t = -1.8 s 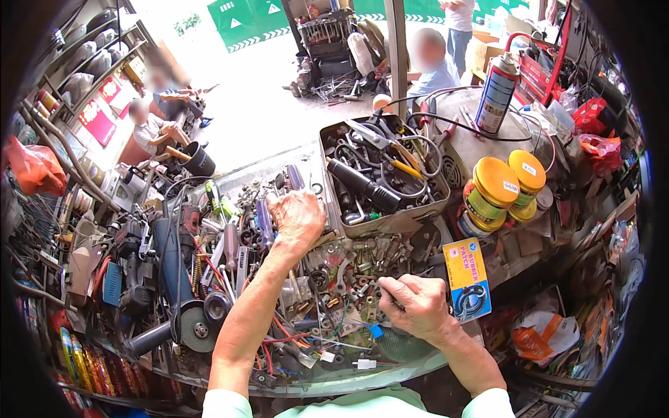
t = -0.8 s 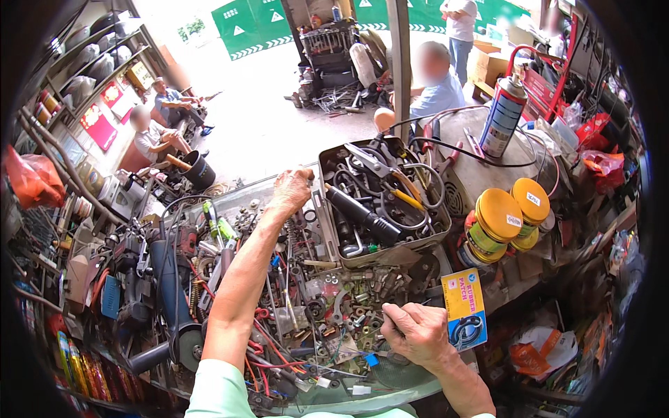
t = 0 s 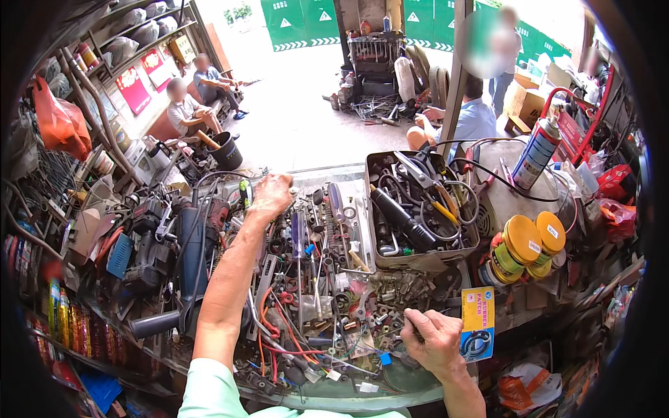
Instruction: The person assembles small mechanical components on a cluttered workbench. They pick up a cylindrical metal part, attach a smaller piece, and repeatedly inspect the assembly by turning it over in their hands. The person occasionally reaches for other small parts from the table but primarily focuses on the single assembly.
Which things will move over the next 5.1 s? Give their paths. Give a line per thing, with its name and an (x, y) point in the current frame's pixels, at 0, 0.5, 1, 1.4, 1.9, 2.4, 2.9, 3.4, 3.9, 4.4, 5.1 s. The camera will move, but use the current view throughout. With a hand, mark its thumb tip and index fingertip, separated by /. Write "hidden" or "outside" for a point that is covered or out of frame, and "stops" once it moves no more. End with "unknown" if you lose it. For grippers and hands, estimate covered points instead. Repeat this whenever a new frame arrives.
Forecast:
cylindrical metal bolt part: (415, 330) (413, 327) (430, 306) (430, 298) (420, 314) (426, 276) (457, 275) (433, 285) (425, 291) (421, 290) (413, 300)
left hand: (283, 189)/(289, 185) (273, 203)/(278, 198) (270, 195)/(269, 188) (293, 220)/(298, 213) (302, 247)/(298, 234) (343, 339)/(345, 323) (354, 348)/(361, 338) (371, 320)/(382, 310) (384, 317)/(384, 310) (384, 317)/(387, 310) (380, 304)/(378, 282)
right hand: (408, 323)/(409, 313) (408, 321)/(408, 312) (422, 305)/(431, 288) (424, 304)/(433, 286) (413, 308)/(417, 298) (419, 281)/(431, 257) (453, 275)/(460, 270) (428, 288)/(436, 281) (420, 292)/(426, 284) (418, 293)/(424, 283) (410, 307)/(419, 294)

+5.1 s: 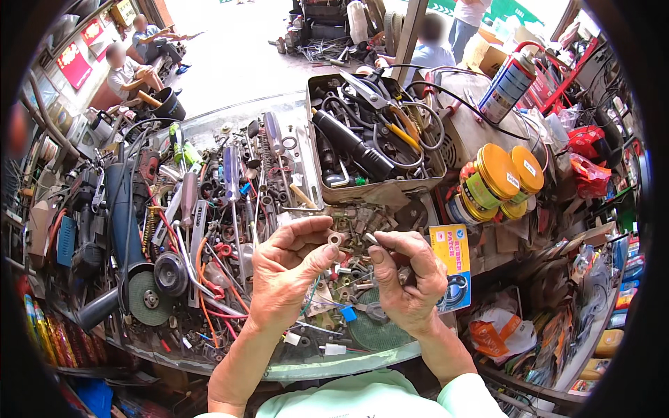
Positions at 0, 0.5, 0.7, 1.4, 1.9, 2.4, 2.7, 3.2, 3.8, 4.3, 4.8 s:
cylindrical metal bolt part: (374, 241) (359, 258) (360, 259) (388, 238) (361, 251) (361, 265) (365, 265) (355, 260) (348, 256) stops
small flanged metal nut: (334, 239) (348, 257) (351, 257) (299, 228) (330, 242) (352, 259) (356, 262) (341, 256) (333, 252) stops
left hand: (333, 249)/(328, 221) (346, 270)/(349, 244) (350, 270)/(351, 245) (294, 237)/(290, 218) (317, 241)/(328, 237) (343, 261)/(347, 246) (345, 264)/(349, 252) (338, 257)/(349, 243) (332, 250)/(346, 246) (322, 245)/(338, 246) (335, 255)/(344, 240)
right hand: (371, 250)/(380, 233) (356, 265)/(358, 245) (353, 266)/(359, 249) (387, 247)/(394, 237) (363, 264)/(368, 242) (359, 276)/(363, 255) (357, 270)/(360, 253) (349, 263)/(355, 243) (350, 259)/(352, 242) (358, 257)/(360, 242) (360, 259)/(360, 241)

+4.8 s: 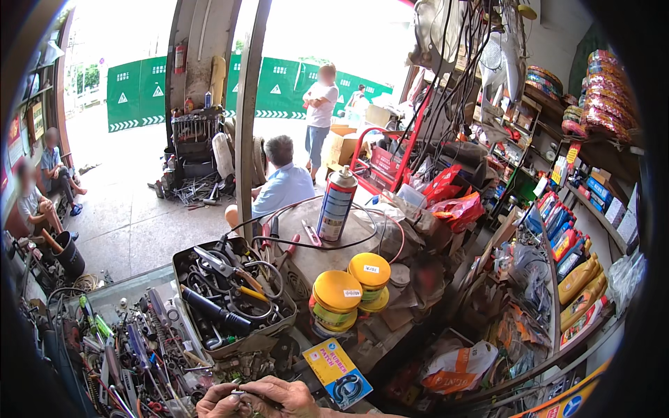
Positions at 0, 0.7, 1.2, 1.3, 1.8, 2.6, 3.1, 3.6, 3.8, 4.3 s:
cylindrical metal bolt part: (240, 393) (244, 395) (238, 393) (249, 387) (243, 402) (238, 403) (254, 392) stops
small flanged metal nut: (233, 393) (237, 394) (236, 408) (251, 405) (233, 401) (231, 403) (242, 408) hidden hidden hidden
left hand: (235, 394)/(238, 382) (238, 396)/(238, 382) (233, 416)/(227, 409) (252, 412)/(248, 401) (228, 396)/(232, 393) (231, 404)/(236, 398) (233, 412)/(236, 403) (264, 412)/(242, 391) (271, 416)/(249, 392) outside/(266, 403)
right hand: (250, 393)/(244, 382) (248, 393)/(247, 384) (241, 392)/(241, 383) (255, 391)/(254, 382) (247, 401)/(244, 391) (243, 411)/(230, 397) (257, 394)/(256, 385) stops

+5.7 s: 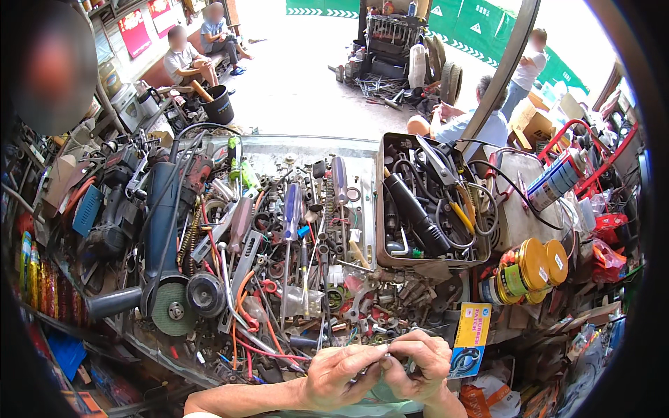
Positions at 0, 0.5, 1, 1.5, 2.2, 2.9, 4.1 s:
cylindrical metal bolt part: (391, 353) (442, 329) (433, 330) (435, 331) (451, 323) (435, 328) (415, 334)
left hand: (381, 365)/(381, 347) (383, 385)/(397, 372) (394, 389)/(403, 338) (377, 385)/(393, 366) (345, 281)/(354, 266) (342, 155)/(350, 145) (358, 163)/(362, 156)
right hand: (378, 356)/(389, 348) (446, 333)/(448, 325) (431, 335)/(440, 324) (430, 334)/(442, 326) (448, 326)/(459, 319) (432, 330)/(442, 326) (407, 336)/(420, 330)

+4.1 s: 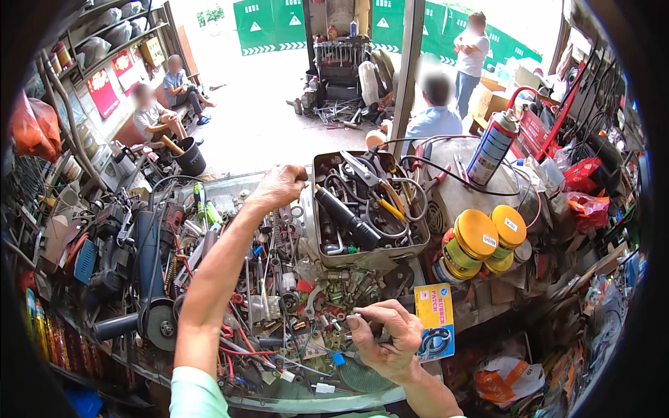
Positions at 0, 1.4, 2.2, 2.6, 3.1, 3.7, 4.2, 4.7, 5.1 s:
cylindrical metal bolt part: (355, 317) (382, 299) (391, 309) (386, 313) (381, 313) stops
short metal socket fitting: hidden hidden hidden (289, 292) (299, 268) (309, 241) stops
left hand: (300, 187)/(304, 181) (327, 296)/(334, 289) (323, 288)/(315, 279) (294, 288)/(288, 283) (305, 252)/(305, 239) (302, 261)/(300, 247) (326, 299)/(333, 293) (338, 321)/(338, 313) (341, 316)/(342, 310)
right hand: (348, 319)/(358, 312) (377, 302)/(388, 295) (389, 310)/(396, 306) (380, 316)/(390, 309) stops

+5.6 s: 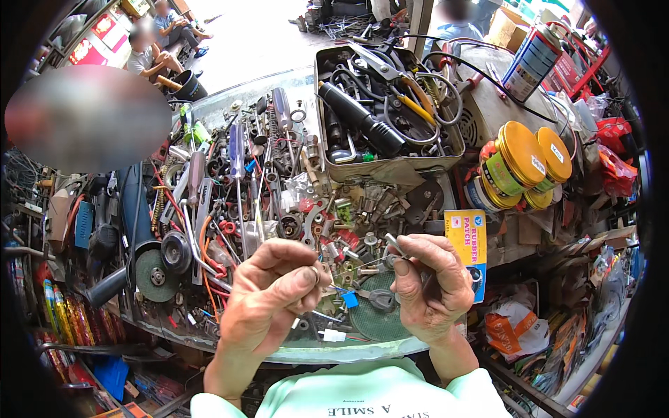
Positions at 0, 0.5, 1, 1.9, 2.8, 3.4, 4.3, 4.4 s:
cylindrical metal bolt part: (395, 243) (348, 263) (354, 273) (395, 231) (401, 230) (391, 236) (388, 239) (385, 241)
small silver nut: (317, 271) (342, 258) (346, 269) (351, 210) hidden hidden hidden hidden
left hand: (306, 270)/(306, 256) (337, 258)/(345, 242) (337, 276)/(345, 256) (346, 222)/(353, 204) (341, 293)/(343, 259) (369, 285)/(347, 237) (334, 228)/(329, 217) (332, 229)/(328, 216)
right hand: (388, 264)/(398, 242) (354, 279)/(353, 258) (348, 283)/(354, 262) (394, 247)/(403, 227) (404, 245)/(410, 225) (389, 248)/(397, 231) (388, 251)/(393, 235) (385, 251)/(391, 235)

